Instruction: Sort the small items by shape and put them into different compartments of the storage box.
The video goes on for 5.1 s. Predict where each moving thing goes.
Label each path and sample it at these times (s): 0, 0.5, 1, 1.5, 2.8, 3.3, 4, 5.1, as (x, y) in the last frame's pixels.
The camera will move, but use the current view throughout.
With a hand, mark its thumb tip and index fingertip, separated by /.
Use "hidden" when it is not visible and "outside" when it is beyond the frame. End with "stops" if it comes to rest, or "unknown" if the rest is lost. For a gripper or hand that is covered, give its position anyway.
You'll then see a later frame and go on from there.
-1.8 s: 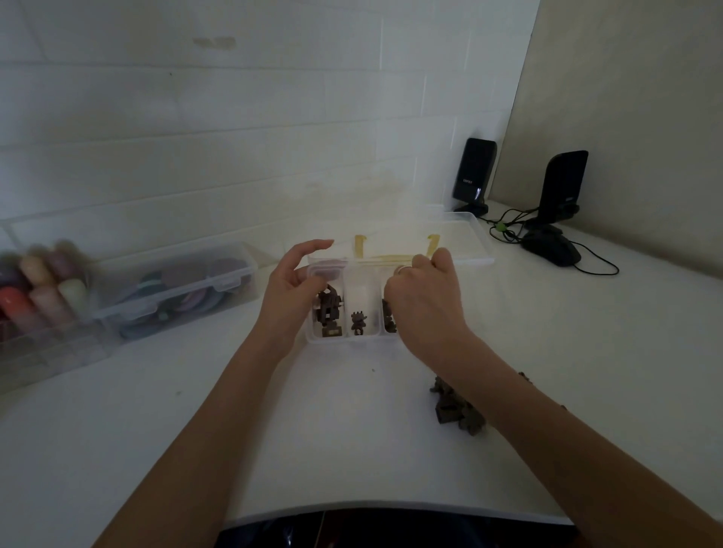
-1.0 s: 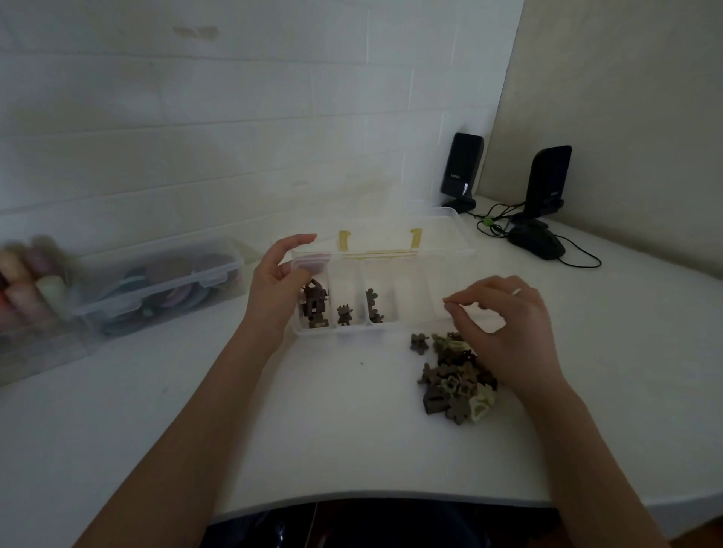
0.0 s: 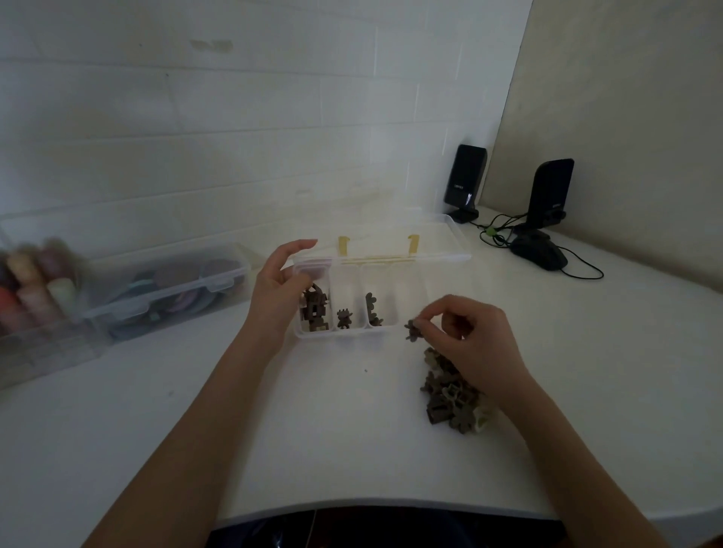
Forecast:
dark flower hair clip: (413, 330) (378, 287) (373, 291) stops
olive-brown flower hair clip: hidden (432, 355) (432, 355) (432, 355) (386, 305) (381, 317) (379, 322) (379, 322)
pale grey-green flower hair clip: hidden hidden hidden hidden hidden hidden (434, 356) (377, 291)
right hand: (416, 321)/(419, 325) (375, 282)/(385, 281) (377, 280)/(381, 281) (415, 296)/(407, 289) (396, 297)/(398, 301) (384, 301)/(387, 303) (445, 346)/(448, 342) (379, 270)/(379, 278)

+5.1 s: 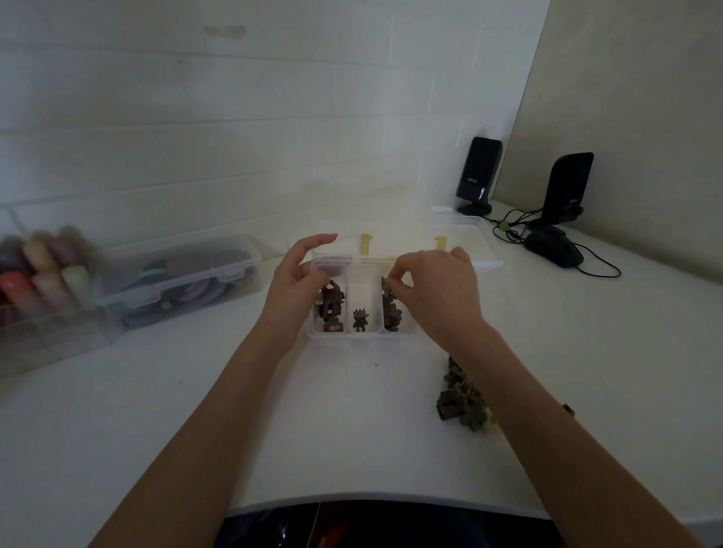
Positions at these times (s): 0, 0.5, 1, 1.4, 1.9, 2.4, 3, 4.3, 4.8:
small taupe hair clip: hidden (474, 347) (474, 347) (474, 347) (469, 347) (449, 307) (421, 326) hidden hidden
dark brown flower hair clip: hidden (458, 362) (458, 362) (458, 362) (458, 362) (458, 362) (458, 362) (408, 341) (392, 318)
right hand: (391, 263)/(391, 271) (443, 283)/(436, 275) (512, 317)/(522, 321) (490, 345)/(476, 328) (462, 348)/(465, 339) (447, 307)/(446, 297) (417, 305)/(406, 317) (401, 339)/(404, 333) (391, 326)/(395, 333)

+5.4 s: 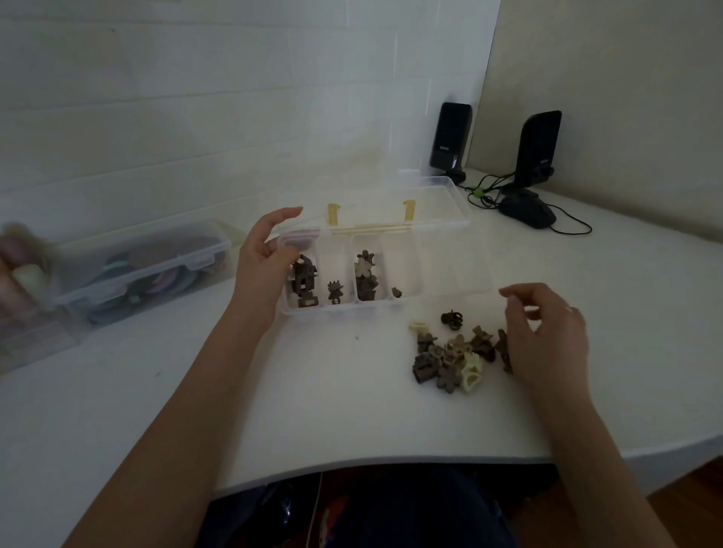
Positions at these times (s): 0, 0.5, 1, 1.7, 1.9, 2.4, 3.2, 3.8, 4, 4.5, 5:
small grey-brown hair clip: (481, 336) (481, 336) (472, 306) (403, 287) stops
small black hair clip: (452, 320) (452, 320) (452, 320) (452, 320) (452, 320) (452, 320) (477, 305) (435, 290) stops
small cream hair clip: (419, 328) (419, 328) (419, 328) (419, 328) (419, 328) (419, 328) (419, 328) (419, 328) (419, 328) (417, 329) (474, 274)
right hand: (514, 299)/(501, 291) (492, 327)/(480, 322) (469, 313)/(472, 296) (402, 279)/(392, 282) (468, 274)/(458, 263) (494, 311)/(484, 302) (477, 308)/(470, 298) (435, 276)/(425, 269) (441, 298)/(436, 297) (414, 319)/(408, 311) (479, 274)/(474, 267)

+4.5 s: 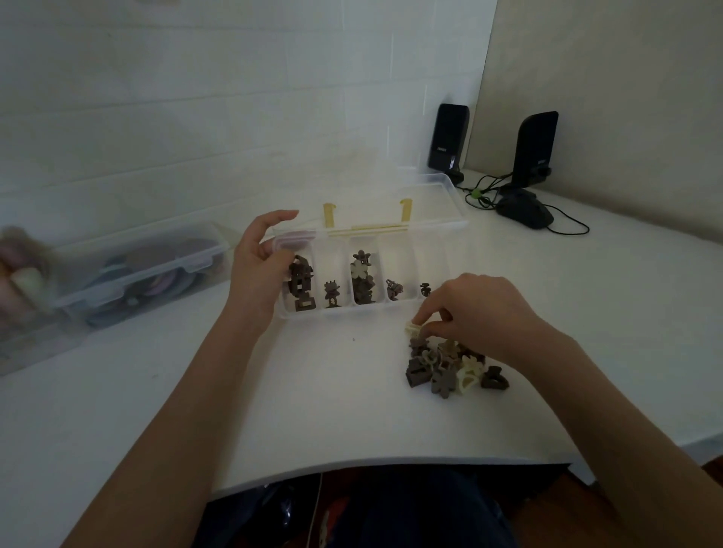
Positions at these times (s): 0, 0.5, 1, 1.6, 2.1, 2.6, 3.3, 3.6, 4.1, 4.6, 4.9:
clear compartment storage box: (374, 256) (368, 259) (368, 259) (368, 259) (368, 259) (362, 253) (359, 248) (359, 247) (364, 249) stops
pile of small hair clips: (448, 366) (448, 366) (448, 366) (448, 366) (449, 365) (400, 345) stops
small cream hair clip: (413, 330) (469, 275) (457, 287) (452, 286) hidden hidden hidden hidden hidden hidden hidden
beige hair clip: hidden hidden hidden hidden hidden hidden (398, 321) (399, 299) (434, 251) (444, 255) (442, 254)
dark grey arched hair clip: (494, 379) (494, 379) (494, 379) (494, 379) (495, 378) (462, 359) (425, 339) stops
small grey-brown flower hair clip: hidden (415, 346) (415, 346) (415, 346) (415, 346) (380, 333) (372, 336) stops
left hand: (298, 253)/(299, 215) (287, 256)/(292, 215) (287, 255)/(291, 214) (290, 257)/(291, 214) (287, 256)/(292, 214) (287, 250)/(286, 215) (279, 252)/(282, 216) (280, 250)/(283, 220) (278, 254)/(291, 226) stops
right hand: (410, 320)/(404, 312) (474, 275)/(469, 268) (451, 272)/(447, 279) (447, 271)/(441, 276) (453, 387)/(462, 315) (372, 372)/(375, 316) (400, 323)/(385, 312) (402, 316)/(398, 295) (430, 261)/(446, 252) (438, 261)/(443, 254) (432, 264)/(438, 251)

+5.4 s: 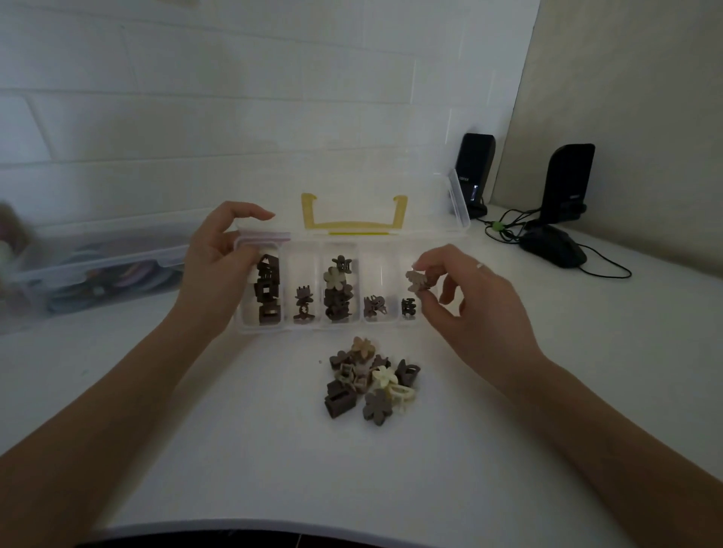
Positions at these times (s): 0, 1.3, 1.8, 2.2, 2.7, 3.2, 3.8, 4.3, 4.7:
beige hair clip: (417, 280) (363, 313) stops
dark grey arched hair clip: (408, 373) (408, 373) (393, 353) (393, 316) (395, 300) (444, 256) (439, 272) (434, 287) (430, 301)
left hand: (257, 257)/(272, 220) (247, 257)/(265, 222) (247, 258)/(264, 222) (247, 257)/(265, 221) stops
right hand: (421, 291)/(414, 274) (399, 350)/(391, 345) (396, 361)/(391, 349) (396, 326)/(393, 295) (404, 303)/(389, 284) (447, 256)/(446, 244) (432, 294)/(428, 300) (403, 309)/(390, 311) (382, 373)/(364, 354)

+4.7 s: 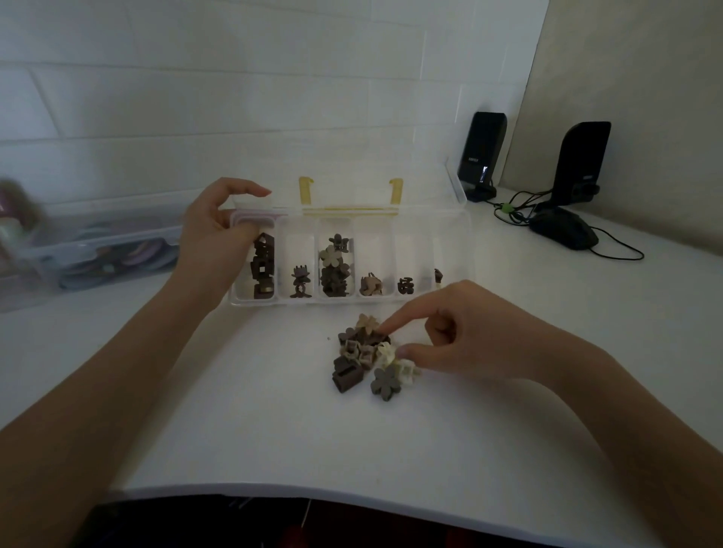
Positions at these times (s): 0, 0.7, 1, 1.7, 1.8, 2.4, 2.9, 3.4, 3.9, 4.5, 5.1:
clear compartment storage box: (351, 238) (351, 239) (351, 239) (363, 242) (362, 241) (361, 239) (362, 240) (356, 236) (360, 238) (361, 239) (366, 241)
small brown hair clip: (378, 337) (382, 334) (382, 310) (383, 275) (384, 274) (383, 271) (383, 271) (383, 271) (383, 271) (383, 271) hidden
tan flower hair clip: (367, 323) (367, 323) (367, 323) (367, 323) (367, 323) (366, 322) (366, 263) (335, 237) (341, 268) stops
small grey-brown flower hair clip: (348, 336) (348, 336) (348, 336) (348, 336) (348, 336) (348, 336) (348, 336) (348, 336) (348, 336) (353, 337) (367, 263)
left hand: (252, 231)/(266, 195) (251, 230)/(267, 195) (250, 233)/(268, 195) (260, 233)/(275, 198) (260, 234)/(275, 199) (263, 236)/(278, 198) stops
right hand: (391, 349)/(373, 331) (384, 334)/(377, 331) (390, 311)/(388, 308) (395, 268)/(392, 278) (384, 277)/(377, 284) (358, 319)/(349, 295) (365, 266)/(362, 249) (355, 237)/(339, 230) (363, 263)/(339, 251) (357, 338)/(345, 330) (385, 265)/(395, 282)

